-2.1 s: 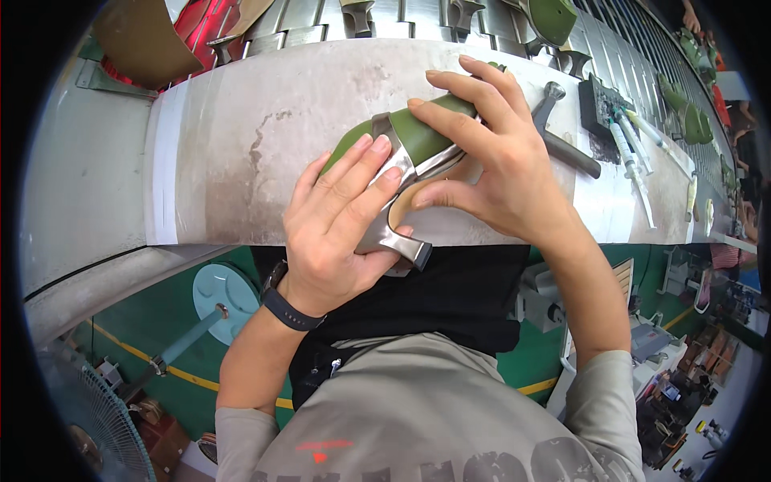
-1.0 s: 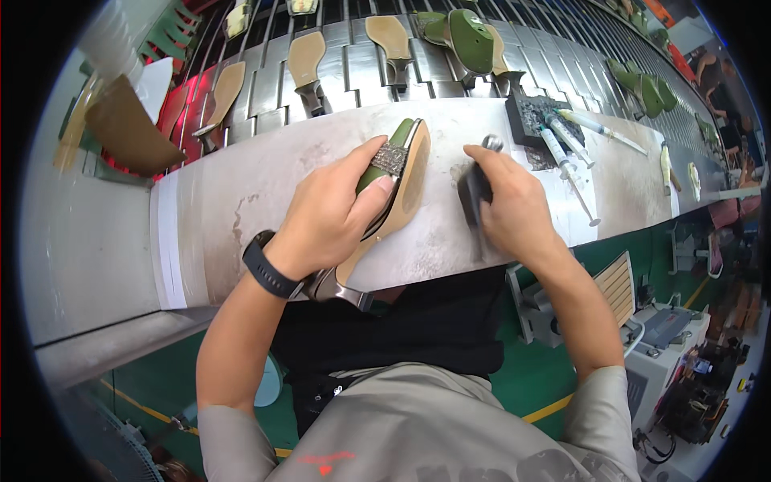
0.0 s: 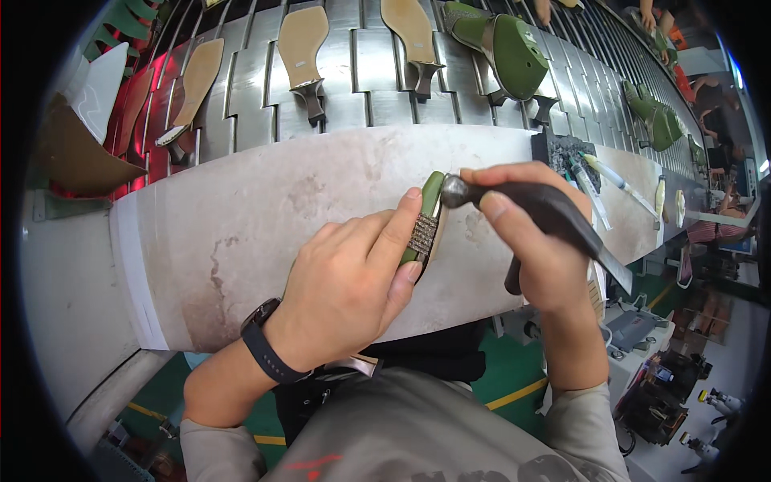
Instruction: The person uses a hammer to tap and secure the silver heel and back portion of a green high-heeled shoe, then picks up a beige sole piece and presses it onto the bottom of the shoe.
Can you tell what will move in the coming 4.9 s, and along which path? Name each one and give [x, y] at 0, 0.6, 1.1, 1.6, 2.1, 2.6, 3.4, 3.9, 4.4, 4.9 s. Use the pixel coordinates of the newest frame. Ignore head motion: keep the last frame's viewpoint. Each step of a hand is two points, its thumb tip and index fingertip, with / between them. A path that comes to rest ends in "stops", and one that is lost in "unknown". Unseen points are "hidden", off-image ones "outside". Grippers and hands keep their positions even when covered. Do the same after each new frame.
green high-heeled shoe with silver heel: [410, 247] [405, 253] [397, 267] [373, 273] [376, 274] [396, 256] [353, 346] [302, 377] [293, 388] [289, 289]
black cobbler's hammer: [542, 214] [468, 351] [425, 378] [414, 376] [412, 385] [521, 299] [598, 428] [585, 452] outside [438, 373]
left hand: [401, 265]/[416, 185] [387, 251]/[410, 189] [386, 233]/[396, 191] [384, 257]/[377, 223] [380, 247]/[376, 219] [419, 270]/[401, 194] [426, 349]/[429, 228] [423, 372]/[445, 380] [414, 417]/[409, 435] [354, 337]/[320, 328]
right hand: [485, 200]/[480, 175] [431, 321]/[429, 292] [376, 358]/[377, 331] [387, 351]/[386, 326] [371, 360]/[371, 337] [474, 279]/[479, 242] [538, 404]/[572, 352] [523, 440]/[554, 412] outside [412, 369]/[405, 342]

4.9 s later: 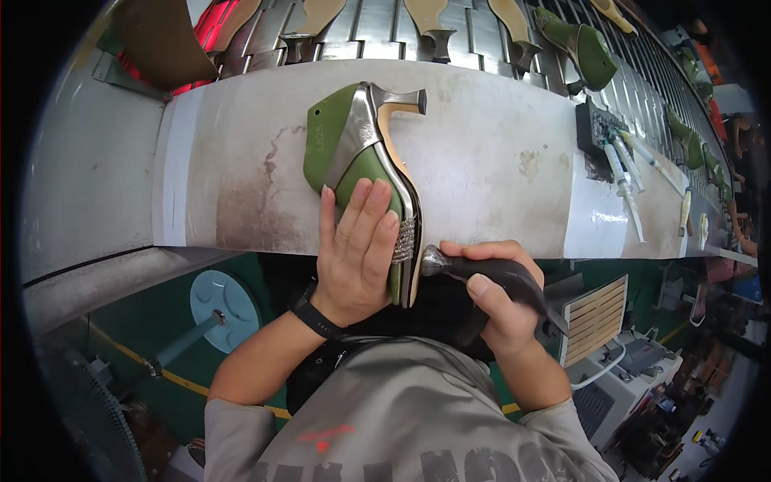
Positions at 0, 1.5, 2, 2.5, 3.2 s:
green high-heeled shoe with silver heel: [365, 175] [378, 182] [388, 196] [385, 201] [392, 197]
black cobbler's hammer: [500, 277] [487, 363] [520, 292] [530, 219] [492, 131]
left hand: [411, 248]/[393, 207] [415, 249]/[402, 216] [412, 261]/[409, 230] [416, 276]/[417, 244] [377, 238]/[372, 130]
right hand: [471, 277]/[468, 248] [439, 345]/[434, 315] [455, 287]/[469, 239] [471, 224]/[469, 188] [504, 58]/[468, 76]

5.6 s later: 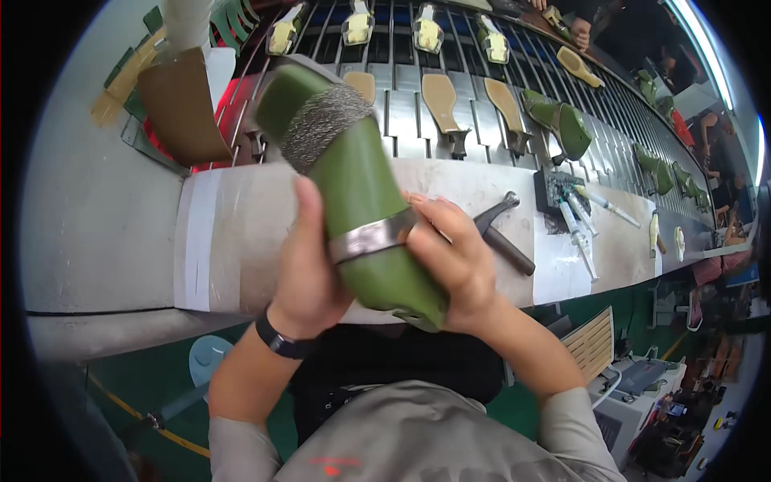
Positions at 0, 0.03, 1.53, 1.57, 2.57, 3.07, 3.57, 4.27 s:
green high-heeled shoe with silver heel: [355, 193] [361, 175] [392, 90] stops
green shoe upper on a last: [428, 30] [428, 30] [428, 30] [428, 30] [439, 118] [316, 284] [268, 253] [263, 245]
beige sole with heel: [442, 108] [442, 108] [442, 22] [440, 15] [501, 177] [374, 262] [419, 214] [363, 209]
left hand: [278, 173]/[370, 166] [296, 181]/[369, 169] [338, 305]/[329, 296] [338, 308]/[329, 299] [331, 315]/[348, 318] [313, 328]/[295, 315] [260, 258]/[258, 217] [256, 254]/[264, 206]
right hand: [405, 273]/[412, 211] [403, 252]/[422, 183] [453, 38]/[459, 36] [452, 30]/[459, 28] [474, 128]/[463, 115] [365, 277]/[334, 270] [409, 201]/[399, 207] [367, 236]/[379, 258]

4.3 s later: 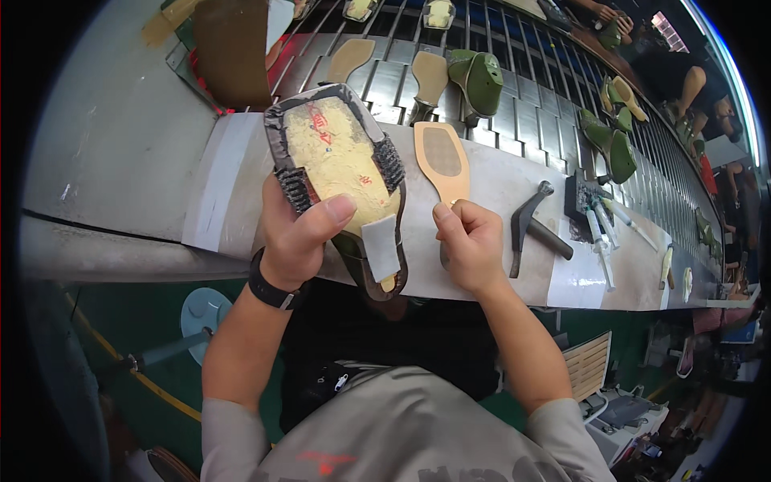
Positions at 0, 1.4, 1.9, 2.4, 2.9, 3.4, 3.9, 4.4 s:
green shoe upper on a last: [343, 187] [371, 208] [342, 224] [344, 227] [336, 228] [324, 230] [304, 236] [330, 214]
beige sole with heel: [447, 178] [407, 298] [388, 302] [384, 308] [375, 304] [367, 306] [359, 308] [424, 254]
left hand: [339, 192]/[352, 147] [289, 212]/[405, 170] [358, 354]/[399, 198] [352, 345]/[389, 205] [342, 350]/[381, 207] [331, 341]/[372, 211] [314, 278]/[361, 217] [389, 265]/[425, 155]
right hand: [436, 209]/[440, 234] [418, 315]/[387, 329] [412, 331]/[386, 347] [404, 338]/[381, 353] [396, 335]/[377, 350] [387, 334]/[366, 347] [381, 334]/[366, 350] [452, 278]/[406, 275]

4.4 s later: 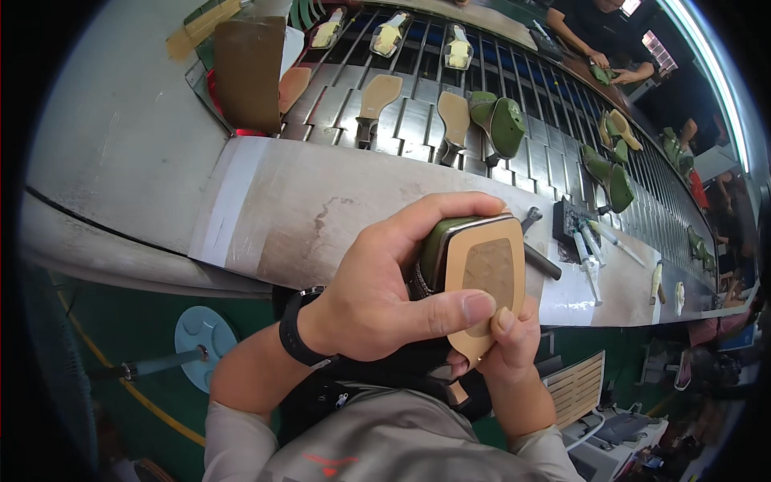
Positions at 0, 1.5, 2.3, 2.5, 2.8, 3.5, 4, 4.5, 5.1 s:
green shoe upper on a last: [434, 255] [407, 274] [345, 287] [348, 286] [374, 226] [340, 247] [321, 244] [308, 243] [308, 242]
beige sole with heel: [484, 287] [429, 326] [325, 336] [324, 333] [362, 278] [346, 309] [379, 323] [372, 325] [371, 327]
left hand: [486, 298]/[487, 203] [393, 271]/[434, 242] [334, 288]/[294, 250] [339, 292]/[299, 254] [332, 236]/[348, 156] [339, 285]/[391, 227] [366, 286]/[373, 220] [371, 284]/[368, 226] [368, 281]/[363, 228]
right hand: [500, 306]/[454, 304] [443, 340]/[409, 350] [354, 360]/[355, 353] [349, 358]/[356, 356] [401, 300]/[394, 320] [392, 340]/[376, 339] [400, 252]/[408, 237] [400, 239]/[406, 238] [405, 243]/[415, 242]

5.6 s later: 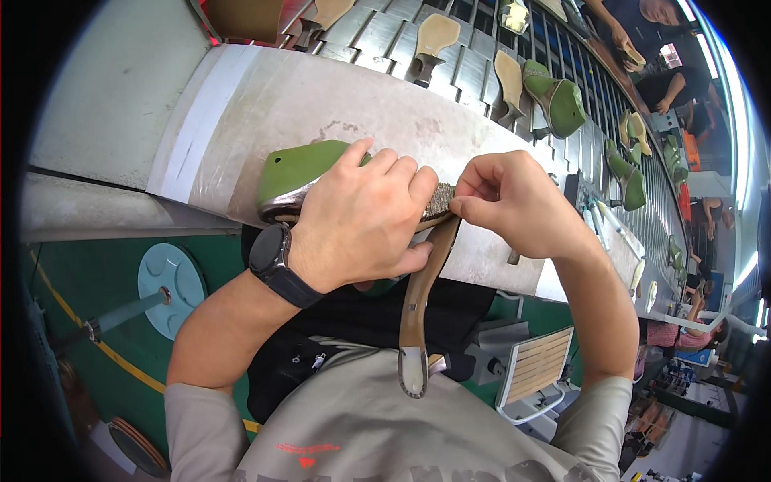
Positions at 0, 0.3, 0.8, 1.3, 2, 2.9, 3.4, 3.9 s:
green shoe upper on a last: [343, 187] [343, 186] [340, 185] [341, 182] [337, 179] [359, 184] [347, 182] [354, 179]
beige sole with heel: [418, 293] [412, 292] [405, 295] [390, 286] [387, 282] [377, 240] [371, 234] [381, 223]
left hand: [416, 236]/[424, 178] [412, 235]/[418, 179] [410, 231]/[430, 163] [404, 224]/[440, 170] [403, 222]/[419, 171] [356, 265]/[357, 230] [346, 265]/[344, 232] [344, 231]/[335, 220]
right hand: [461, 204]/[470, 204] [472, 201]/[481, 203] [460, 209]/[469, 208] [457, 197]/[467, 190] [447, 196]/[457, 186] [432, 208]/[435, 162] [423, 206]/[421, 160] [421, 200]/[419, 165]

